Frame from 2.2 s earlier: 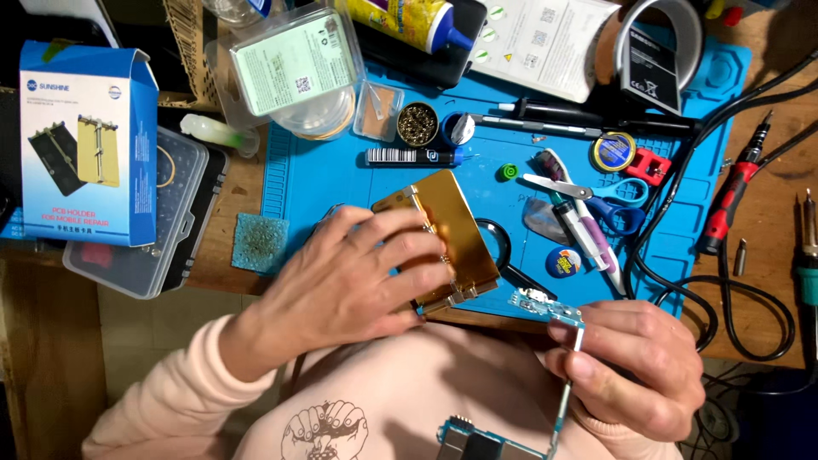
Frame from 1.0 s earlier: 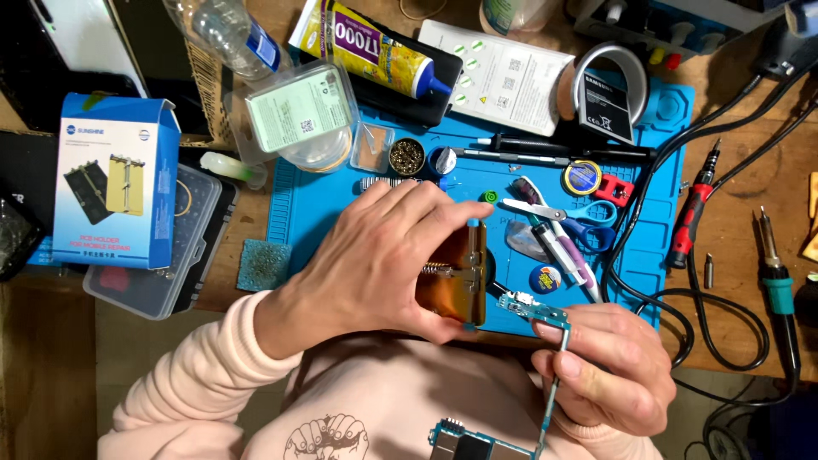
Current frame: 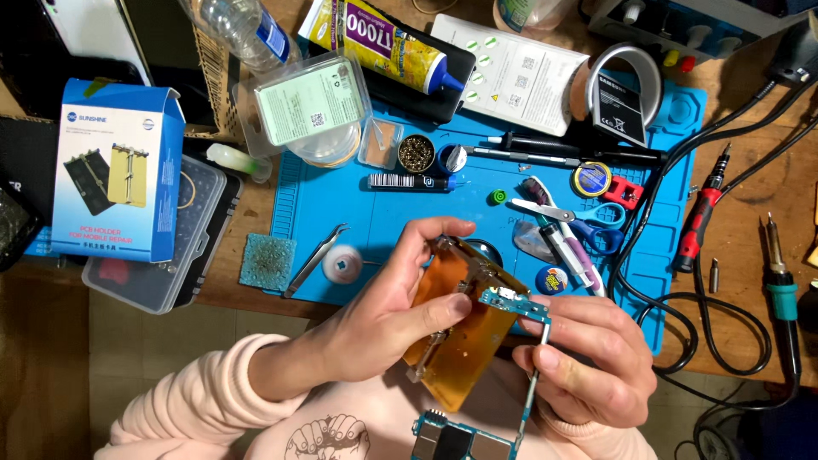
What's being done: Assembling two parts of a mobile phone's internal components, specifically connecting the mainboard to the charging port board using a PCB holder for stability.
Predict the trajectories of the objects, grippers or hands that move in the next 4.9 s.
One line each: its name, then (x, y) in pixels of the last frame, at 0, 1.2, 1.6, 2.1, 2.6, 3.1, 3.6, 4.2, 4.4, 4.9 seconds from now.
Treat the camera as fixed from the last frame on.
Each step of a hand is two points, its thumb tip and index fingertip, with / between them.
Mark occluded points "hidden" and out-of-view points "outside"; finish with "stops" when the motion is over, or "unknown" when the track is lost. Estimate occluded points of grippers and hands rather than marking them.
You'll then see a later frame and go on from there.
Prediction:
gold metal PCB holder: (460, 325) (451, 328) (449, 328) (451, 319) (451, 317) (456, 318) (454, 304) (444, 293) (448, 290) (453, 287)
teal phone circuit board: (530, 390) (512, 378) (493, 360) (483, 350) (478, 346) (478, 340) (478, 326) (468, 317) (476, 327) (491, 334)
left hand: (465, 298)/(470, 231) (433, 283)/(425, 257) (436, 291)/(453, 263) (439, 297)/(439, 263) (442, 288)/(442, 264) (443, 287)/(448, 266) (439, 265)/(439, 247) (429, 259)/(430, 238) (429, 269)/(432, 238) (421, 258)/(444, 227)
right hand: (524, 354)/(544, 352) (507, 345)/(522, 348) (500, 339)/(502, 338) (496, 326)/(490, 332) (493, 319)/(484, 324) (490, 332)/(483, 320) (490, 368)/(473, 337) (452, 394)/(452, 370) (459, 398)/(466, 378) (492, 399)/(492, 381)

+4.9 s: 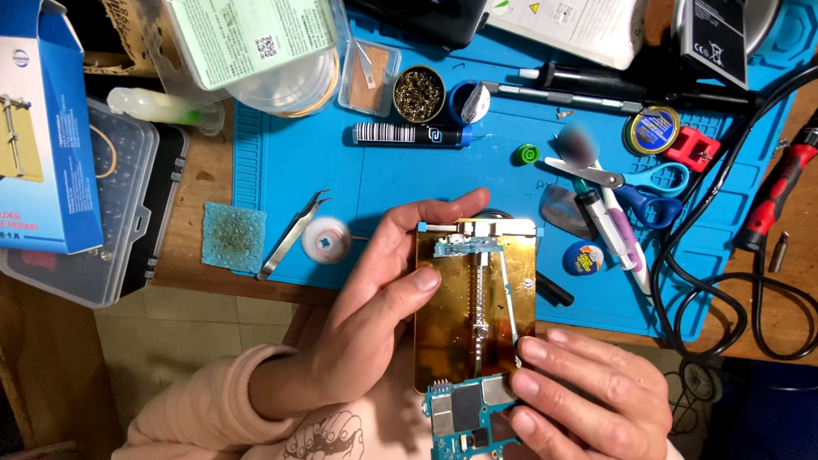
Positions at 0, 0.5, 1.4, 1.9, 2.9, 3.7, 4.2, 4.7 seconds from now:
gold metal PCB holder: (476, 304) (472, 304) (458, 316) (457, 311) (466, 303) stops
teal phone circuit board: (515, 340) (515, 346) (508, 340) (499, 346) (495, 327) (493, 326) (498, 329) (503, 334)
left hand: (433, 267)/(464, 213) (440, 262)/(458, 218) (447, 283)/(443, 229) (453, 267)/(446, 220) (447, 281)/(450, 221) (448, 254)/(464, 218) (455, 255)/(463, 219) (459, 261)/(462, 191)
right hand: (515, 420)/(516, 403) (519, 426)/(522, 399) (518, 433)/(533, 421) (493, 416)/(505, 418) (499, 399)/(491, 405) (480, 413)/(483, 393) (473, 408)/(493, 397) (477, 409)/(505, 405)

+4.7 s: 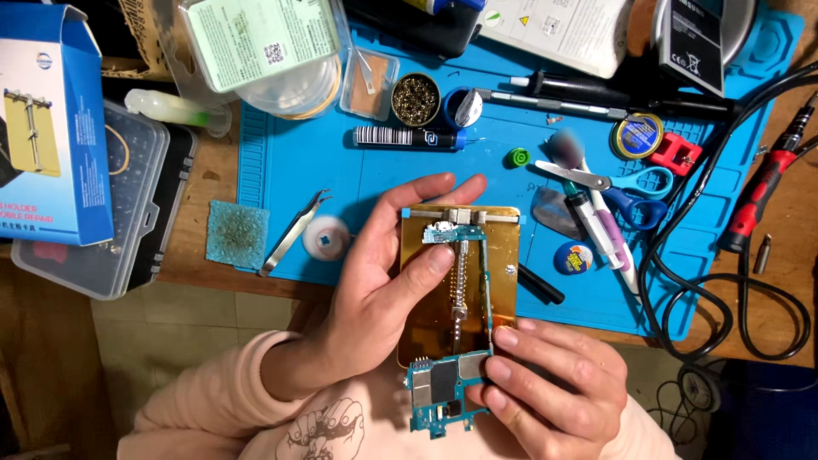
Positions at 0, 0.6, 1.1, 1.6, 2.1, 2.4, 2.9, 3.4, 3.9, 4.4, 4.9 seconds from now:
gold metal PCB holder: (458, 286) (458, 285) (458, 285) (457, 285) (459, 285) (460, 283) (462, 287) (463, 307) (467, 308) (467, 293) (464, 286)
teal phone circuit board: (489, 322) (488, 316) (488, 315) (487, 314) (493, 324) (494, 321) (586, 340) (570, 263) (569, 306) (540, 334) (503, 322)
left hand: (447, 250)/(452, 187) (449, 251)/(456, 185) (450, 249)/(458, 188) (446, 246)/(457, 197) (452, 252)/(455, 191) (459, 271)/(456, 190) (445, 264)/(456, 188) (447, 262)/(455, 236) (450, 260)/(459, 240) (440, 271)/(458, 211) (460, 262)/(457, 207)
right hand: (466, 397)/(492, 392) (472, 377)/(487, 389) (468, 379)/(482, 386) (459, 382)/(483, 386) (471, 389)/(485, 400) (474, 385)/(491, 394) (642, 401)/(643, 386) (616, 311)/(639, 306) (607, 350)/(612, 341) (517, 414)/(541, 418) (488, 393)/(505, 390)

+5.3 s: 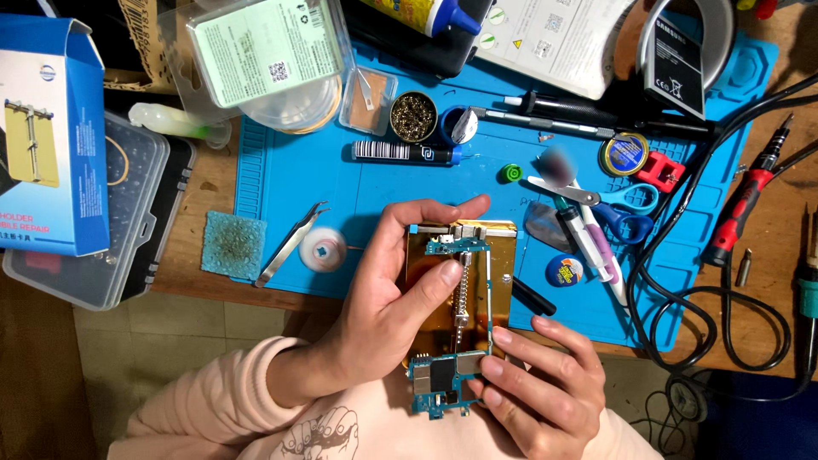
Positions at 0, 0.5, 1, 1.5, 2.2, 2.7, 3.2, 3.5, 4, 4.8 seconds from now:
gold metal PCB holder: (460, 294) (459, 296) (459, 300) (473, 307) (470, 304) (470, 304) (468, 308) (471, 332) stops
teal phone circuit board: (489, 322) (484, 324) (483, 333) (484, 345) (489, 340) (492, 340) (487, 341) (493, 357) stops
left hand: (456, 264)/(456, 223) (455, 258)/(459, 226) (460, 264)/(460, 238) (467, 272)/(467, 251) (467, 272)/(470, 237) (467, 274)/(466, 241) (465, 275)/(469, 248) (471, 296)/(475, 269) (475, 305)/(483, 271) (472, 295)/(479, 267)
right hand: (465, 390)/(484, 395) (464, 391)/(478, 395) (452, 399)/(464, 406) (443, 431)/(471, 412) (458, 428)/(476, 421) (465, 427)/(491, 416) (455, 434)/(490, 405) (528, 348)/(545, 295) (502, 299)/(521, 284) (504, 317)/(491, 311)

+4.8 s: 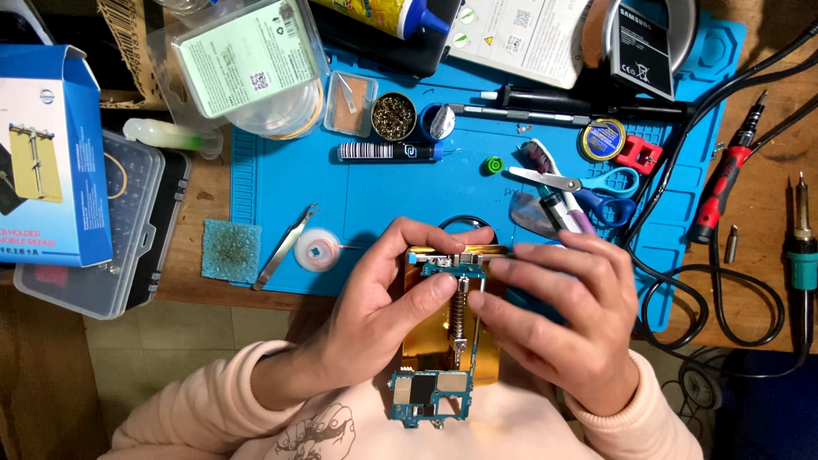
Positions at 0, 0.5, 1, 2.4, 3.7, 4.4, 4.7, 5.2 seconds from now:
gold metal PCB holder: (452, 319) (455, 321) (453, 316) (454, 286) (407, 276) (416, 276) (422, 279) (407, 279)
teal phone circuit board: (476, 342) (476, 349) (484, 352) (609, 352) (616, 290) (532, 310) (481, 318) (484, 315)
left hand: (448, 281)/(455, 255) (449, 285)/(456, 256) (449, 289)/(449, 254) (394, 261)/(444, 212) (335, 287)/(351, 201) (358, 270)/(369, 234) (367, 263)/(370, 240) (379, 333)/(389, 241)
right hand: (484, 303)/(472, 298) (485, 317)/(477, 315) (489, 313)/(481, 313) (567, 300)/(598, 304) (552, 265)/(551, 257) (467, 278)/(475, 277) (438, 283)/(452, 274) (434, 282)/(448, 285)

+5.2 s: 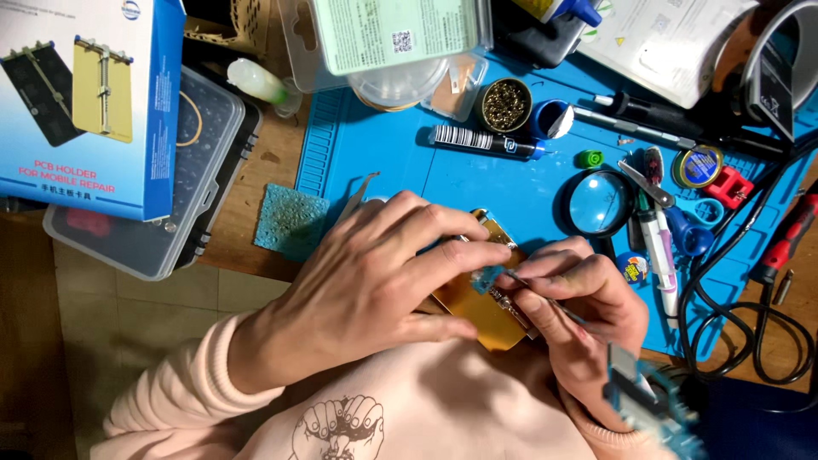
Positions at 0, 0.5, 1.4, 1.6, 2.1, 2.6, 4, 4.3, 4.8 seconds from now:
gold metal PCB holder: (481, 281) (488, 286) (488, 286) (488, 286) (488, 286) (488, 286) (517, 281) stops
teal phone circuit board: (598, 340) (588, 342) (567, 313) (551, 299) (548, 290) (540, 288) (547, 283) (544, 284) (539, 288)
left hand: (486, 344)/(500, 246) (494, 355)/(508, 278) (488, 322)/(502, 256) (484, 322)/(495, 251) (484, 319)/(496, 247) (444, 325)/(499, 218) (451, 287)/(464, 263) (450, 277)/(461, 261) (452, 276)/(457, 264)
right hand: (524, 291)/(542, 297) (521, 313)/(540, 309) (551, 411)/(596, 297) (548, 373)/(601, 293) (535, 366)/(586, 287) (536, 369)/(586, 289) (560, 370)/(596, 285) (560, 366)/(598, 285) (557, 370)/(588, 288)

